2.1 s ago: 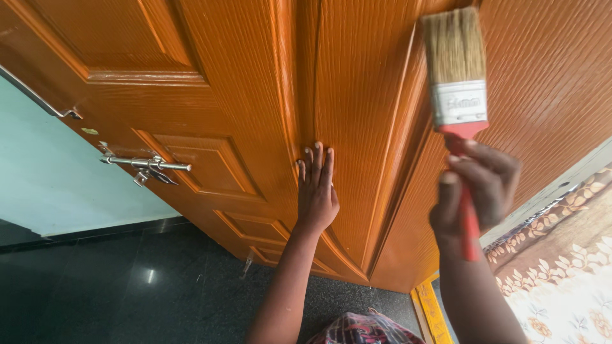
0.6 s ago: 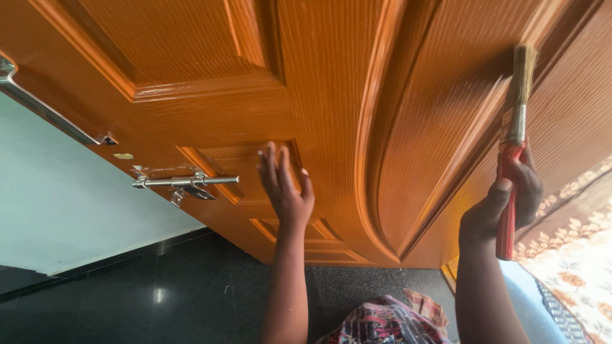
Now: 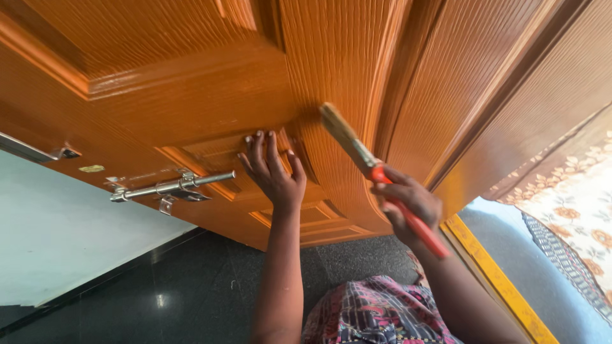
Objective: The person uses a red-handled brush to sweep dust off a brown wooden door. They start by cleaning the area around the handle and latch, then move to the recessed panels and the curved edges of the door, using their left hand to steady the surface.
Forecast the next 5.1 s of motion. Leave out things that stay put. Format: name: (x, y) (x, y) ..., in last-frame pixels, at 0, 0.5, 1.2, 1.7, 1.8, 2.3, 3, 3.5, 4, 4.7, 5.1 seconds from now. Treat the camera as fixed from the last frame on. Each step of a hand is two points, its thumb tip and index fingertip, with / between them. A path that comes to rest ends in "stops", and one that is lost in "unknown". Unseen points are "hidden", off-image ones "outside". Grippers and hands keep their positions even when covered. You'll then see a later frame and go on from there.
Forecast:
red-handled paintbrush: (379, 175) (433, 166) (350, 190) (399, 177) (434, 172) (376, 187) (406, 184) (378, 195) (352, 201) (351, 217) (387, 205)
left hand: (289, 151)/(272, 134) (290, 155)/(276, 135) (289, 153)/(273, 133) (289, 154)/(274, 133) (290, 153)/(274, 134) (291, 154)/(275, 133) (293, 155)/(279, 133) (294, 155)/(280, 133) (296, 155)/(281, 133) (299, 158)/(284, 136) (304, 174)/(293, 151)
right hand: (383, 204)/(384, 186) (436, 184)/(438, 176) (327, 220)/(342, 201) (405, 191)/(402, 186) (437, 186)/(434, 180) (361, 211)/(370, 196) (408, 198)/(409, 191) (363, 210)/(370, 205) (350, 216)/(350, 209) (349, 232)/(353, 226) (378, 216)/(381, 211)

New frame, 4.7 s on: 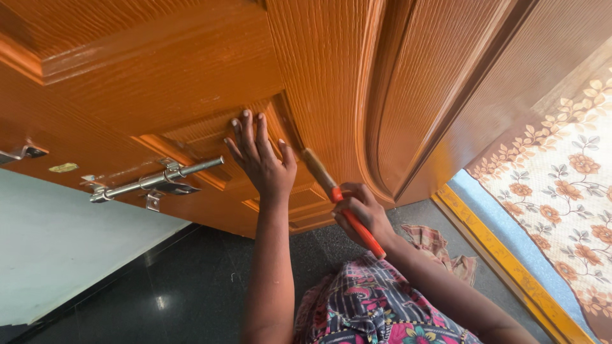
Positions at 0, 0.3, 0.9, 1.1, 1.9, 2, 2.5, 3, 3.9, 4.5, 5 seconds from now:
red-handled paintbrush: (338, 196) (373, 181) (368, 174) (349, 187) (350, 172) (358, 162) (383, 135) (411, 121) (417, 85) (494, 41) (405, 33)
left hand: (279, 139)/(261, 117) (286, 157)/(272, 133) (318, 176)/(305, 151) (319, 176)/(305, 151) (350, 166)/(334, 142) (361, 165)/(348, 139) (378, 136)/(378, 112) (417, 130)/(382, 108) (453, 82)/(429, 74) (519, 78)/(486, 36) (423, 78)/(392, 44)
right hand: (337, 212)/(341, 205) (365, 193)/(367, 188) (362, 188)/(365, 187) (350, 203)/(350, 198) (354, 188)/(355, 181) (357, 180)/(360, 170) (454, 203)/(415, 154) (458, 164)/(438, 138) (454, 144)/(433, 114) (484, 130)/(489, 90) (497, 112)/(490, 92)

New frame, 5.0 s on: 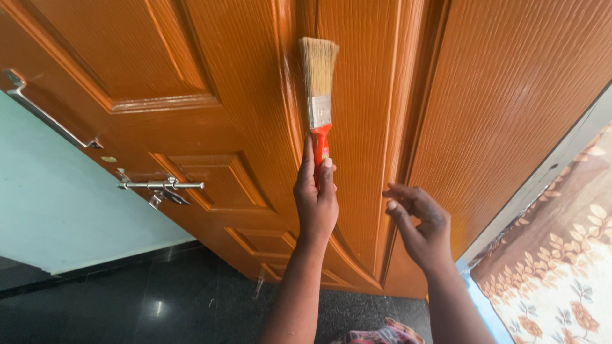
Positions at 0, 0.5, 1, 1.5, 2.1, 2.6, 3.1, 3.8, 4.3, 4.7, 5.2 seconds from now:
red-handled paintbrush: (320, 131) (390, 153) (376, 167) (367, 193) (378, 191) outside outside outside outside outside (414, 94)
left hand: (328, 164)/(312, 136) (385, 181)/(375, 153) (373, 194)/(353, 162) (369, 233)/(358, 202) (361, 246)/(355, 218) (390, 152)/(375, 117) (390, 72)/(380, 31) (370, 70)/(359, 34) (372, 70)/(352, 33) (373, 70)/(335, 36) (384, 85)/(337, 49)
right hand: (388, 205)/(388, 189) (398, 214)/(405, 190) (388, 200)/(376, 180) (363, 215)/(366, 197) (361, 212)/(382, 198) (464, 38)/outside unknown

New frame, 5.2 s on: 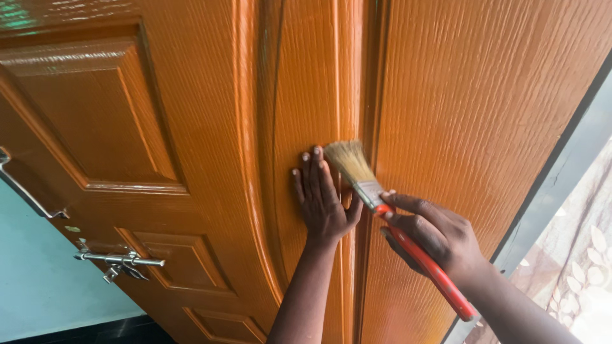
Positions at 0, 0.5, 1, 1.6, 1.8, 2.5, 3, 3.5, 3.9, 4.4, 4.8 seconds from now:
red-handled paintbrush: (382, 210) (410, 143) (395, 180) (447, 117) (437, 149) (411, 284) (526, 161) (529, 91) (464, 154) (431, 233) (528, 158)
left hand: (360, 192)/(320, 162) (364, 190)/(324, 163) (359, 191)/(327, 165) (359, 192)/(328, 165) (361, 193)/(329, 165) stops
right hand: (386, 232)/(392, 217) (406, 161)/(420, 153) (396, 192)/(408, 185) (438, 134)/(457, 134) (430, 162)/(443, 163) (416, 300)/(420, 281) (523, 188)/(543, 165) (503, 96)/(514, 83) (452, 168)/(466, 167) (429, 251)/(443, 241) (522, 193)/(534, 176)

